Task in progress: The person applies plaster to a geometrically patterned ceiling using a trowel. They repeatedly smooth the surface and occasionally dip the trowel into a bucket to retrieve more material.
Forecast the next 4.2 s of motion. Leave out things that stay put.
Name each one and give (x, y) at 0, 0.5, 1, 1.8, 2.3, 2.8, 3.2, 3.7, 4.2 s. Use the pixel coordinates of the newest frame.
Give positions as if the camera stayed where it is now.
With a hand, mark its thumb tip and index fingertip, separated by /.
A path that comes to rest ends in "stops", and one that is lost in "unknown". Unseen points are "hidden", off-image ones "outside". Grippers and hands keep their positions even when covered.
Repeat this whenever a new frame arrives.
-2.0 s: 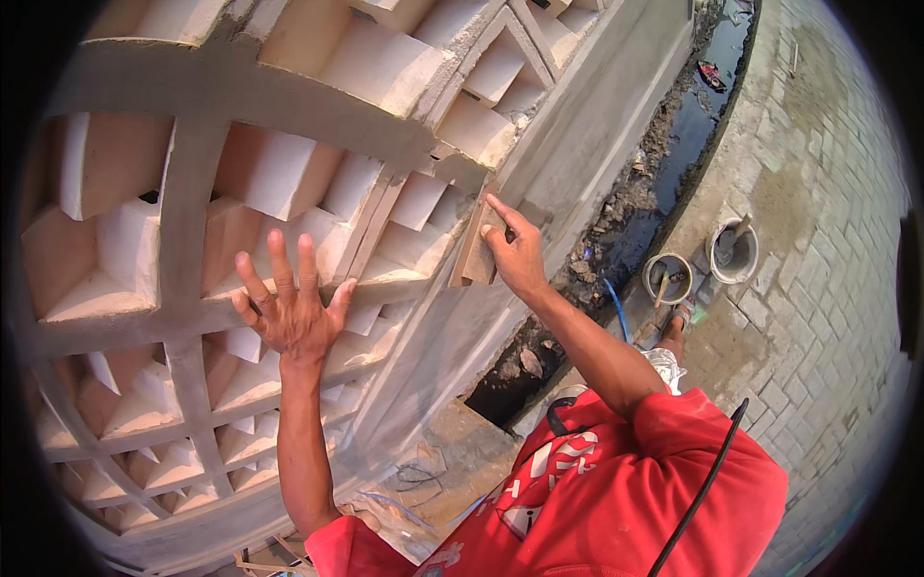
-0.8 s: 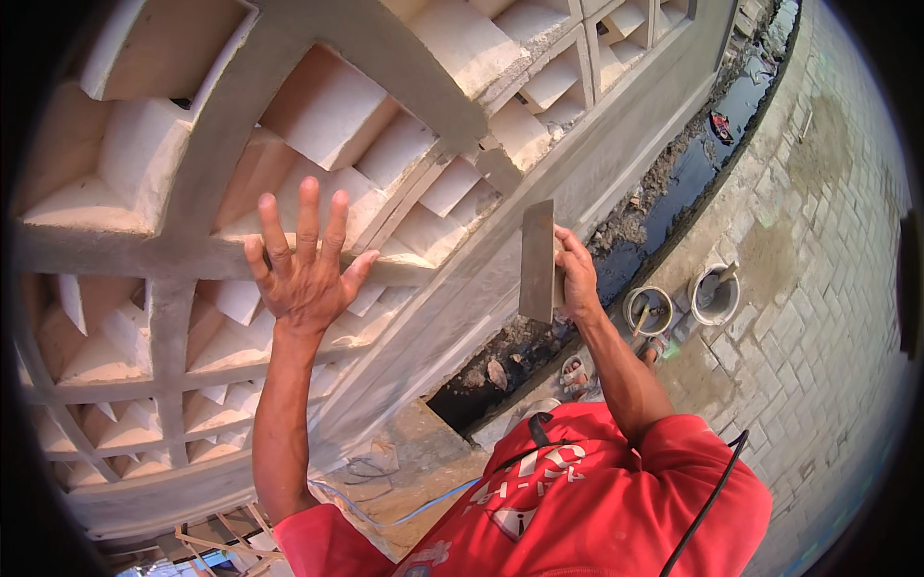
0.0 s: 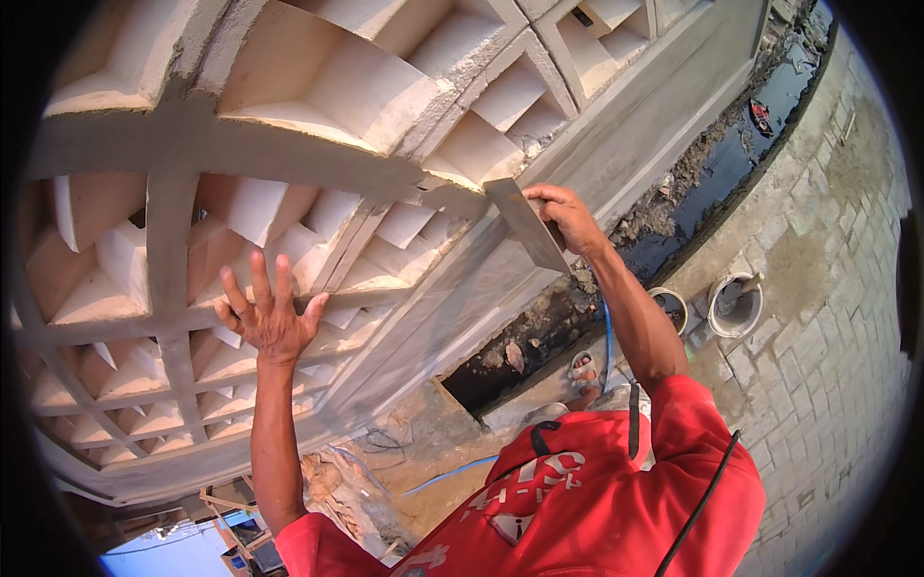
flat rectangular plastering trowel with wooden handle: (527, 226) (531, 215) (555, 215) (544, 198) (530, 253) (495, 237) (485, 247) (501, 262) (672, 363)
right hand: (543, 214)/(518, 199) (542, 202)/(514, 192) (570, 201)/(541, 185) (560, 185)/(528, 174) (548, 244)/(530, 215) (511, 235)/(508, 200) (505, 245)/(495, 207) (516, 258)/(499, 227) (689, 359)/(684, 347)

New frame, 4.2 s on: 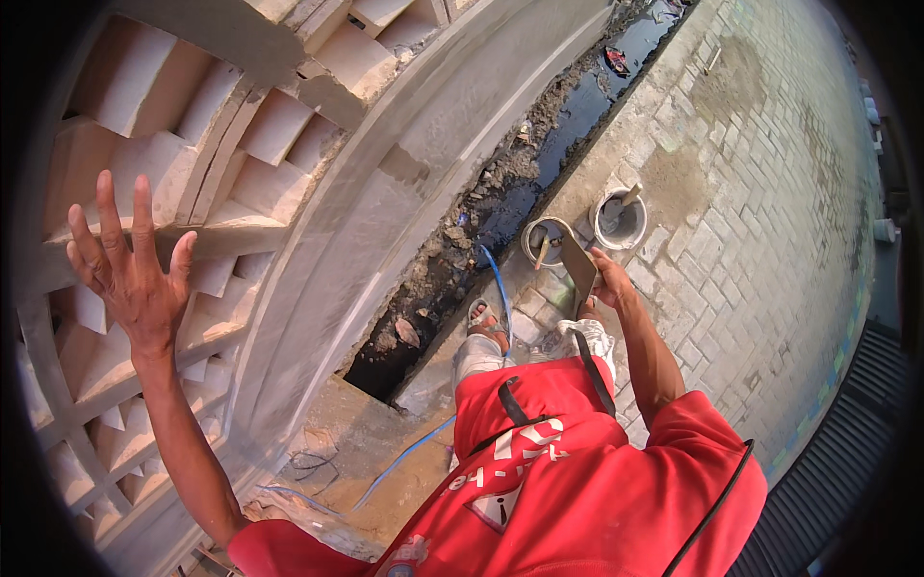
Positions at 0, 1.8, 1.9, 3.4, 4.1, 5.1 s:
flat rectangular plastering trowel with wooden handle: (577, 270) (480, 211) (456, 202) (314, 137) (328, 157) (316, 208)
left hand: (194, 230)/(147, 173) (469, 428)/(463, 424) (461, 426)/(456, 422) (394, 424)/(389, 420) (389, 421)/(386, 416) (390, 419)/(384, 412)
right hand: (594, 260)/(584, 252) (498, 213)/(484, 169) (473, 205)/(462, 159) (315, 148)/(335, 106) (332, 165)/(343, 126) (324, 202)/(330, 160)

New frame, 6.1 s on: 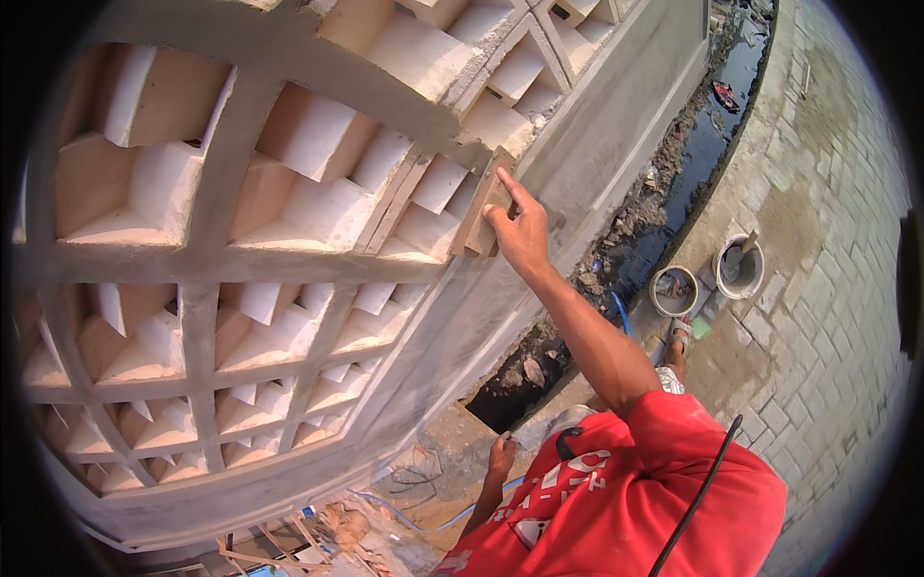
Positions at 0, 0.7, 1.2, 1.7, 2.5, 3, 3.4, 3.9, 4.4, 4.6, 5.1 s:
flat rectangular plastering trowel with wooden handle: (485, 205) (458, 208) (468, 200) (482, 247) (529, 156) (561, 174) (550, 182) (543, 168) (551, 172) (547, 211) (484, 223)
left hand: (515, 438)/(509, 433) (519, 436)/(514, 431) (514, 431)/(509, 425) (513, 431)/(508, 427) (541, 446)/(535, 442) (549, 452)/(542, 447) (557, 459)/(549, 454) (556, 459)/(548, 455) (556, 455)/(548, 451) (559, 456)/(551, 452) (540, 452)/(534, 447)
right hand: (487, 216)/(496, 178) (465, 206)/(475, 165) (473, 211)/(480, 173) (490, 247)/(490, 208) (537, 147)/(505, 129) (574, 163)/(546, 144) (563, 169)/(534, 160) (557, 153)/(525, 144) (561, 162)/(536, 148) (549, 200)/(538, 169) (493, 216)/(499, 188)

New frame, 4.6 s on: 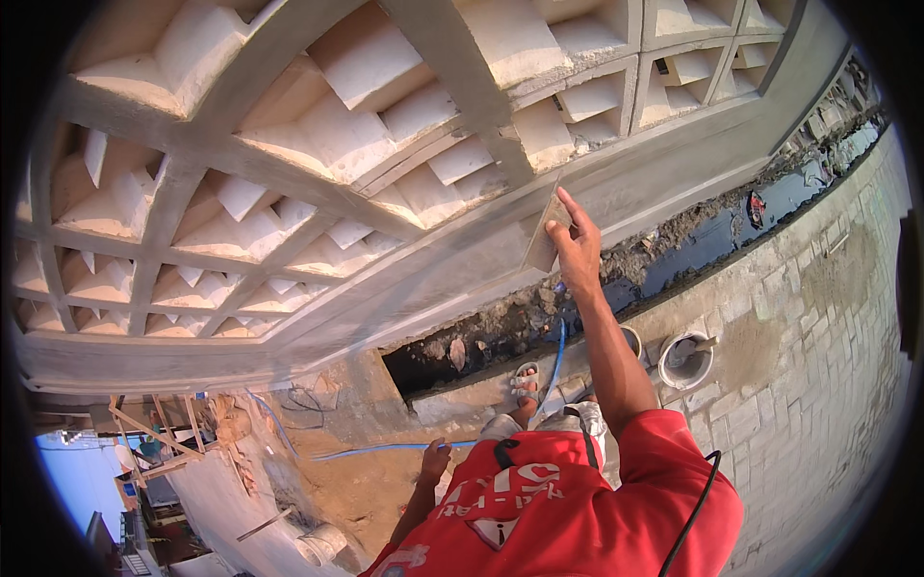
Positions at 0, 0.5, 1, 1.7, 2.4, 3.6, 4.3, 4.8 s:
flat rectangular plastering trowel with wooden handle: (547, 231) (484, 210) (474, 252) (544, 261) (525, 226) (552, 217) (568, 234) (659, 329)
left hand: (449, 444)/(444, 437) (434, 433)/(431, 426) (446, 433)/(444, 428) (452, 419)/(453, 415) (456, 427)/(457, 426) (461, 416)/(464, 415) (468, 408)/(471, 407) (489, 402)/(484, 399)
right hand: (555, 222)/(559, 189) (496, 209)/(514, 185) (496, 238)/(512, 209) (548, 257)/(552, 227) (526, 215)/(533, 191) (559, 206)/(559, 179) (577, 222)/(574, 199) (666, 325)/(659, 320)

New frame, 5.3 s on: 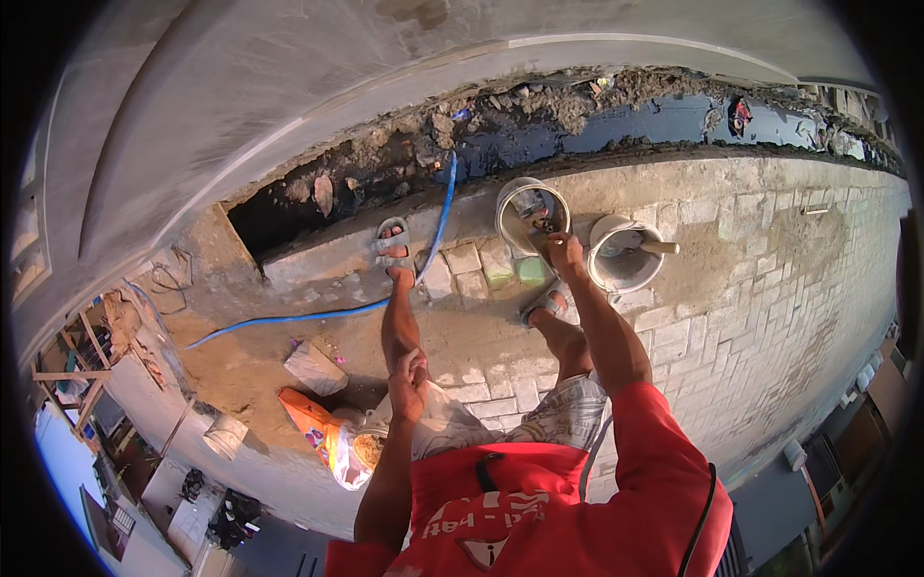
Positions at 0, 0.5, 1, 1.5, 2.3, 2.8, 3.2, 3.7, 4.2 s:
flat rectangular plastering trowel with wooden handle: (544, 242) (539, 244) (615, 263) (598, 253) (607, 265) (642, 307) (610, 186) hidden hidden
left hand: (424, 366)/(418, 352) (401, 379)/(401, 366) (400, 362)/(395, 350) (403, 358)/(398, 348) (406, 353)/(399, 342) (425, 341)/(419, 328) (364, 321)/(363, 301) (217, 321)/(219, 316) (238, 313)/(243, 305)
right hand: (545, 240)/(549, 237) (554, 248)/(553, 242) (629, 270)/(624, 264) (612, 256)/(608, 249) (623, 269)/(615, 263) (651, 316)/(643, 301) (636, 253)/(606, 191) unknown

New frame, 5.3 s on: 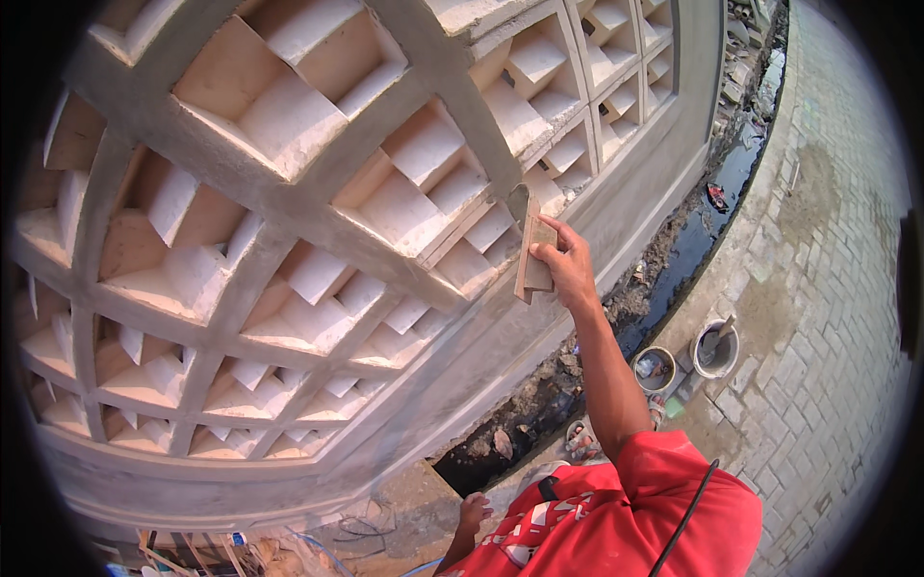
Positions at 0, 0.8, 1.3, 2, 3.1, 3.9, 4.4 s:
flat rectangular plastering trowel with wooden handle: (534, 251) (549, 240) (535, 260) (527, 231) (493, 260) (534, 232) (508, 193)
left hand: (483, 497)/(483, 495) (484, 497)/(484, 494) (486, 498)/(487, 495) (482, 498)/(483, 496) (482, 496)/(483, 494) (493, 495)/(494, 493) (500, 486)/(500, 483)
right hand: (536, 248)/(538, 219) (549, 235)/(543, 207) (532, 256)/(528, 227) (527, 233)/(531, 203) (503, 261)/(501, 229) (549, 224)/(531, 217) (517, 195)/(497, 194)

